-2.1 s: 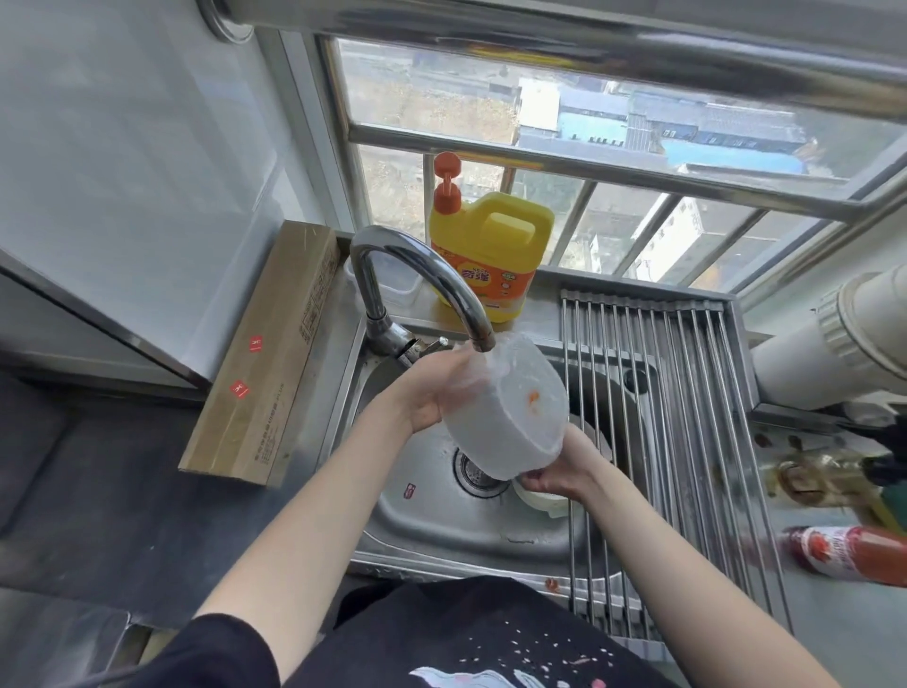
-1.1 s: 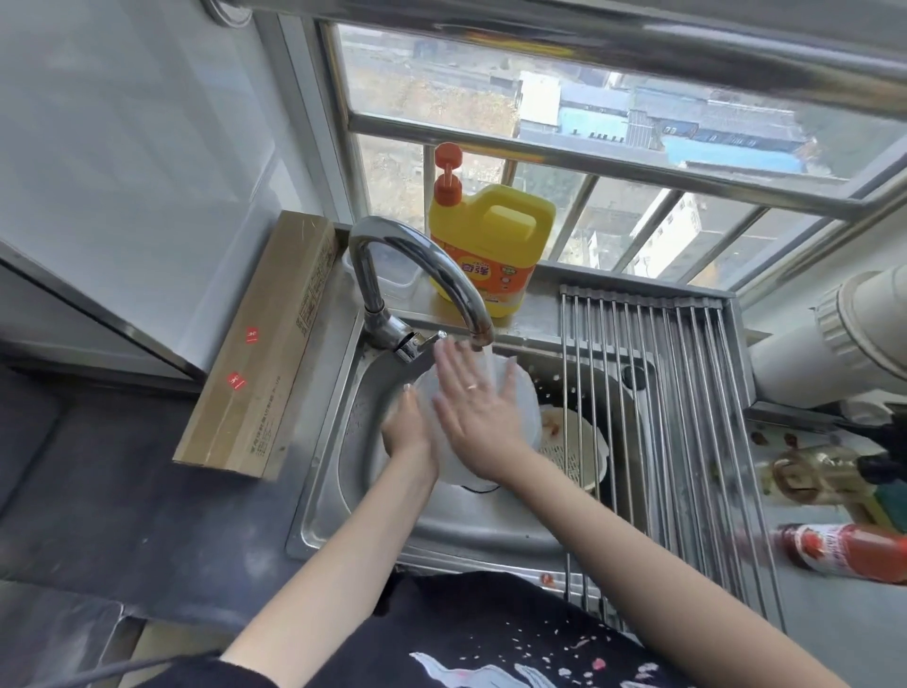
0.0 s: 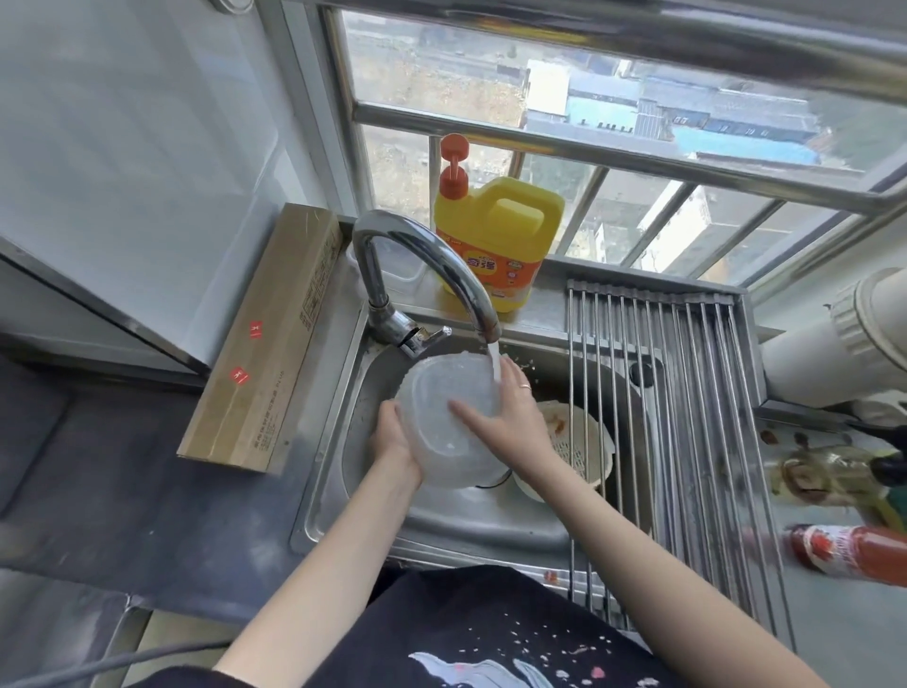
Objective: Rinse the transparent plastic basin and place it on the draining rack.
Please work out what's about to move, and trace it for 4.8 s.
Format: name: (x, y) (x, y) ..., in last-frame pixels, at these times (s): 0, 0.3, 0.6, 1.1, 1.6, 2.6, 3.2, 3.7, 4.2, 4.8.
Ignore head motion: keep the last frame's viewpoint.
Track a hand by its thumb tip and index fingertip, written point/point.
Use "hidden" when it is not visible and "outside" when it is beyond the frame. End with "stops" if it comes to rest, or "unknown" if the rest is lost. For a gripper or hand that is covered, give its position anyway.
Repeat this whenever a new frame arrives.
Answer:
transparent plastic basin: (453, 418) (473, 428) (473, 413) (490, 414) (470, 392) (498, 427) (501, 396) (505, 401) (524, 456) (515, 462)
left hand: (412, 403)/(417, 411) (426, 404)/(431, 412) (412, 375)/(449, 376) (503, 427)/(498, 421) (508, 400)/(467, 419) (447, 413)/(438, 456) (434, 404)/(441, 389) (443, 361)/(456, 377) (446, 423)/(464, 409) (437, 429)/(447, 430)
right hand: (456, 391)/(488, 355) (523, 380)/(499, 385) (520, 401)/(499, 409) (524, 425)/(488, 452) (534, 411)/(523, 412) (558, 462)/(552, 447) (542, 407)/(530, 400) (551, 404)/(543, 402) (600, 418)/(575, 435) (597, 417)/(571, 455)

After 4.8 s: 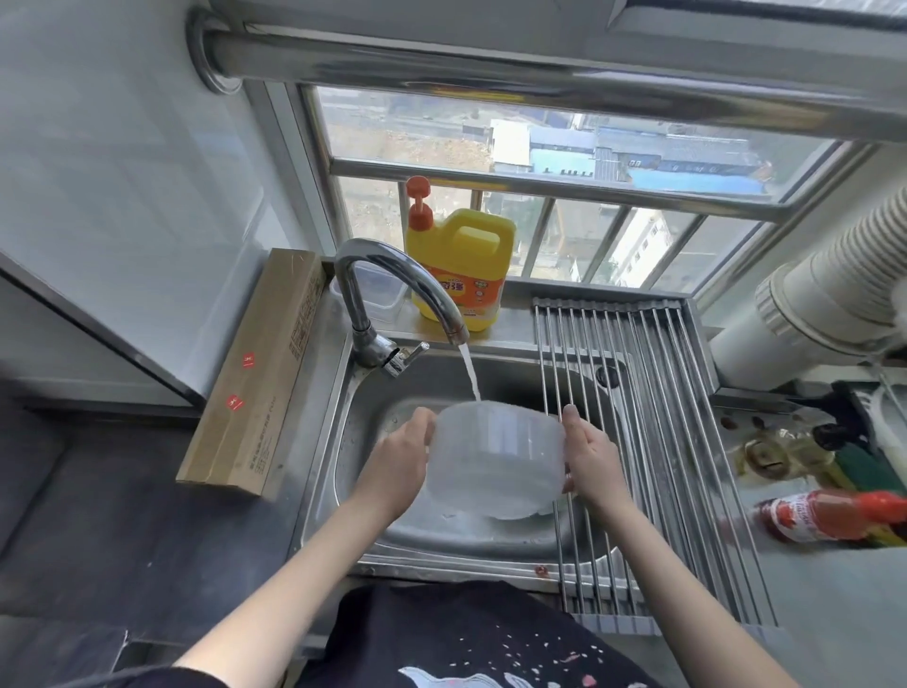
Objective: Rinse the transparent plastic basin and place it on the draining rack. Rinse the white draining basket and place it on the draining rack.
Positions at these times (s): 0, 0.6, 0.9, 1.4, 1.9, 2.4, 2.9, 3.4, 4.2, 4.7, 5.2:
transparent plastic basin: (496, 458) (520, 454) (533, 471) (547, 475) (618, 386) (607, 330) stops
white draining basket: (543, 462) (543, 462) (543, 462) (543, 462) (543, 462) (543, 462) (543, 462) (536, 455) (468, 414) (426, 413) (463, 381)
left hand: (422, 433)/(431, 434) (442, 459)/(454, 460) (457, 494)/(461, 498) (467, 498)/(478, 492) (566, 353)/(551, 354) (589, 329)/(551, 320) (539, 418)/(549, 413) (412, 503)/(414, 503) (428, 416)/(415, 449) (404, 416)/(398, 441) (428, 409)/(410, 415)
right hand: (564, 407)/(546, 446) (570, 459)/(572, 462) (598, 490)/(589, 493) (599, 484)/(595, 484) (648, 369)/(672, 387) (630, 322)/(659, 313) (582, 392)/(577, 392) (525, 488)/(517, 485) (457, 536)/(448, 505) (493, 451)/(469, 416) (480, 438)/(451, 388)

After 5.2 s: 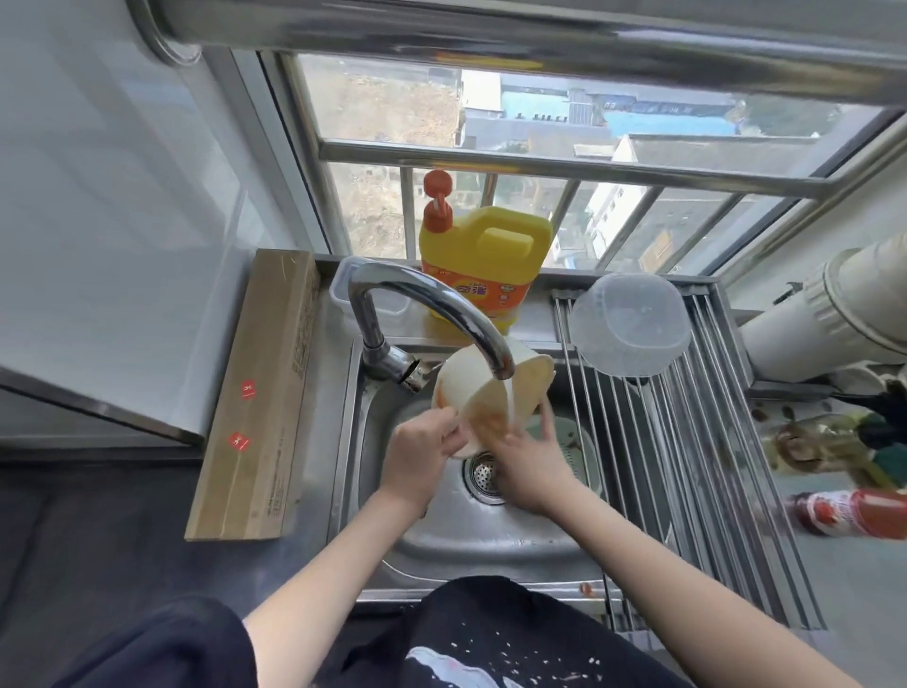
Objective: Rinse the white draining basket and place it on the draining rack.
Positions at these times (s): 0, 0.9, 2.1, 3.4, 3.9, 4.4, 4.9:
white draining basket: (490, 396) (516, 394) (496, 420) (470, 443) (500, 414) (517, 398) (503, 400)
left hand: (459, 434)/(444, 447) (477, 406)/(465, 426) (470, 450)/(468, 466) (422, 463)/(427, 464) (450, 438)/(453, 430) (459, 421)/(465, 412) (472, 440)/(476, 433)
right hand: (513, 455)/(477, 402) (566, 437)/(546, 408) (531, 504)/(518, 487) (535, 494)/(530, 478) (523, 515)/(510, 456) (547, 470)/(529, 427) (525, 458)/(538, 468)

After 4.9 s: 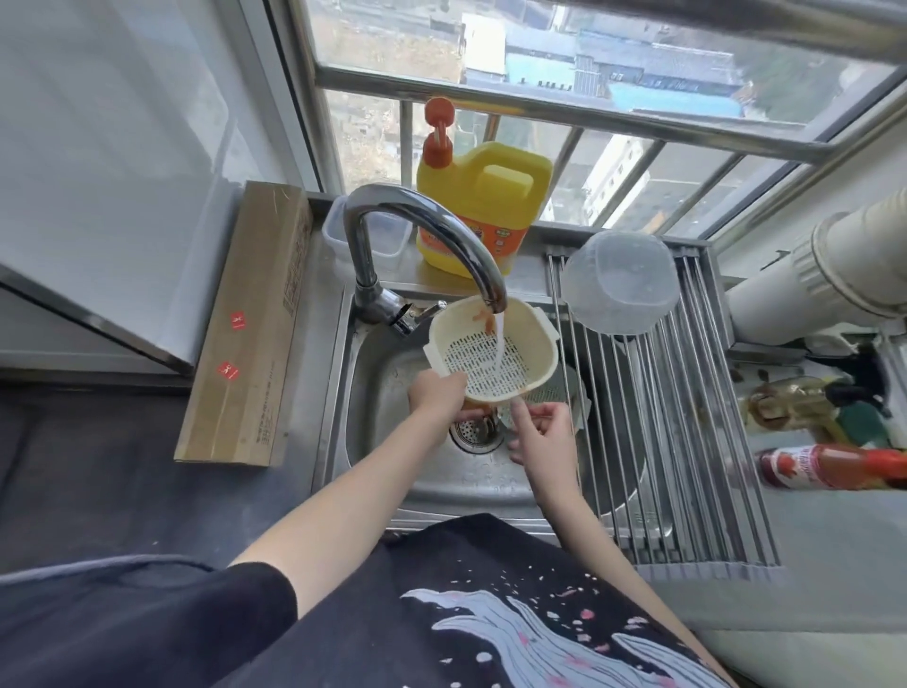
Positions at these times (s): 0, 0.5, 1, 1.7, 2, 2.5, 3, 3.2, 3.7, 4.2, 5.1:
white draining basket: (492, 349) (495, 350) (477, 377) (470, 387) (470, 364) (470, 373) (480, 373) (473, 360) (495, 381) (496, 425) (482, 357)
left hand: (460, 382)/(464, 377) (459, 384)/(467, 377) (419, 391)/(418, 396) (422, 367)/(422, 368) (436, 347)/(405, 348) (407, 362)/(402, 371) (418, 364)/(410, 381) (417, 361)/(419, 387) (446, 412)/(449, 427) (437, 438)/(434, 443) (425, 356)/(415, 317)
right hand: (511, 398)/(523, 410) (566, 378)/(523, 413) (475, 390)/(460, 368) (533, 430)/(501, 405) (535, 402)/(526, 391) (510, 385)/(489, 342) (462, 456)/(455, 392) (501, 412)/(498, 353) (511, 384)/(507, 393) (476, 452)/(439, 443) (513, 430)/(480, 389)

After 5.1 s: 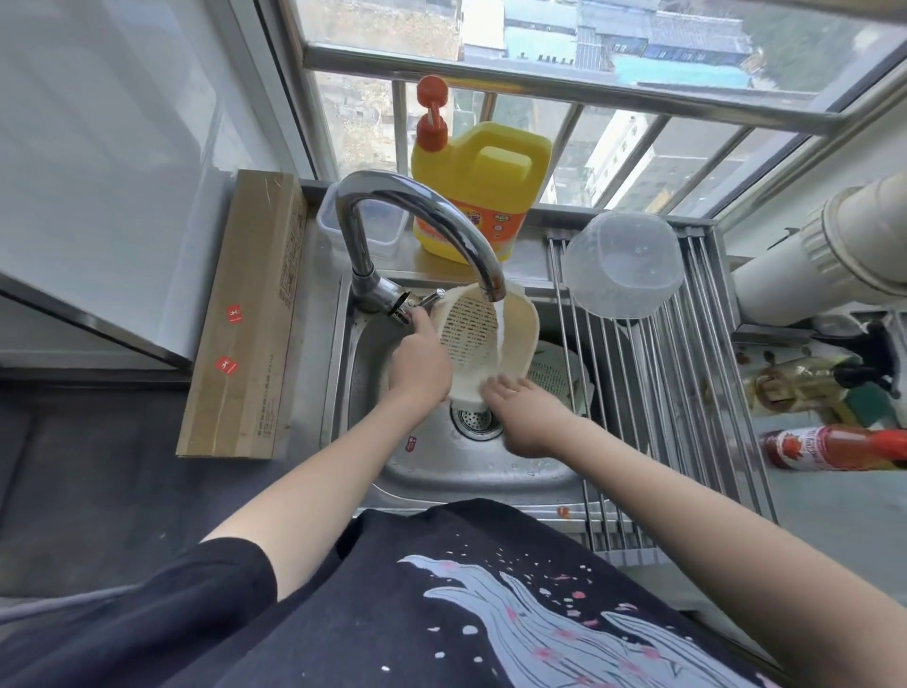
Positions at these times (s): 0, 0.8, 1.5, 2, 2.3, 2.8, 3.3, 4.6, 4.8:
white draining basket: (482, 345) (480, 367) (441, 371) (473, 370) (491, 382) (519, 378) (481, 348) (518, 345) (483, 368)
left hand: (424, 346)/(413, 306) (417, 380)/(435, 346) (388, 393)/(389, 351) (419, 399)/(432, 372) (429, 406)/(449, 384) (464, 395)/(468, 386) (422, 369)/(436, 349) (420, 328)/(421, 351) (421, 343)/(428, 367)
right hand: (515, 418)/(480, 377) (500, 409)/(465, 412) (471, 366)/(444, 343) (541, 382)/(524, 319) (514, 370)/(503, 354) (478, 342)/(472, 323) (512, 352)/(489, 305) (516, 383)/(511, 357) (528, 370)/(517, 350)

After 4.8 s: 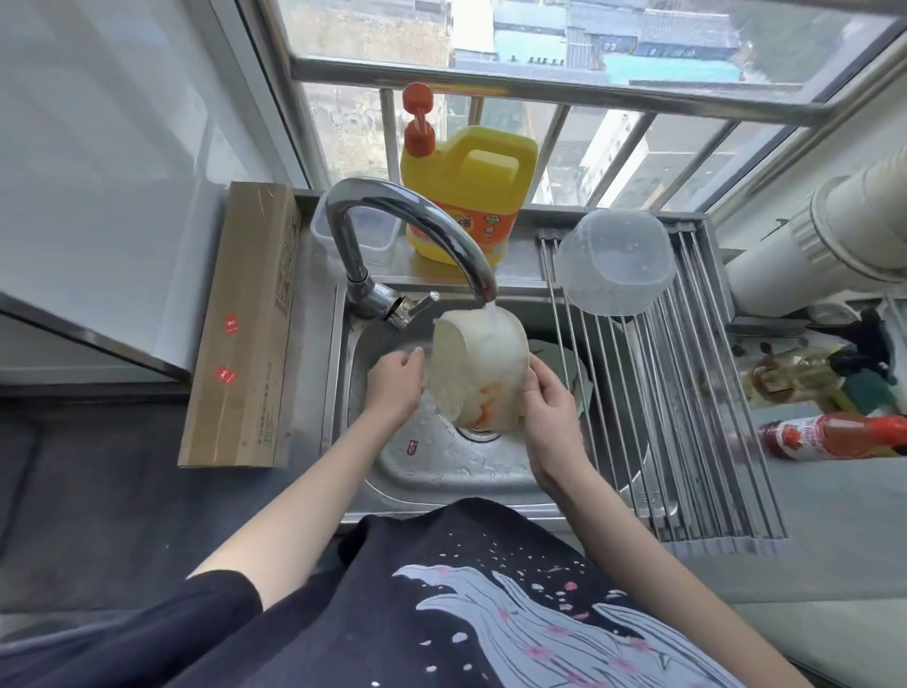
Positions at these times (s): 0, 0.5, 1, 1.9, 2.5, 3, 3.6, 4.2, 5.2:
white draining basket: (479, 369) (495, 396) (489, 383) (469, 338) (447, 338) (462, 352) (453, 380) (453, 374) (461, 380)
left hand: (417, 346)/(425, 370) (544, 285)/(519, 309) (494, 324)/(476, 347) (461, 286)/(459, 312) (440, 287)/(436, 332) (464, 314)/(488, 331) (463, 325)/(445, 360) (456, 339)/(456, 344) (460, 328)/(471, 340)
right hand: (524, 369)/(512, 350) (534, 373)/(515, 365) (506, 319)/(490, 334) (456, 400)/(440, 363) (473, 316)/(493, 286) (452, 390)/(493, 331) (470, 355)/(482, 317) (484, 333)/(487, 312) (464, 348)/(457, 325)

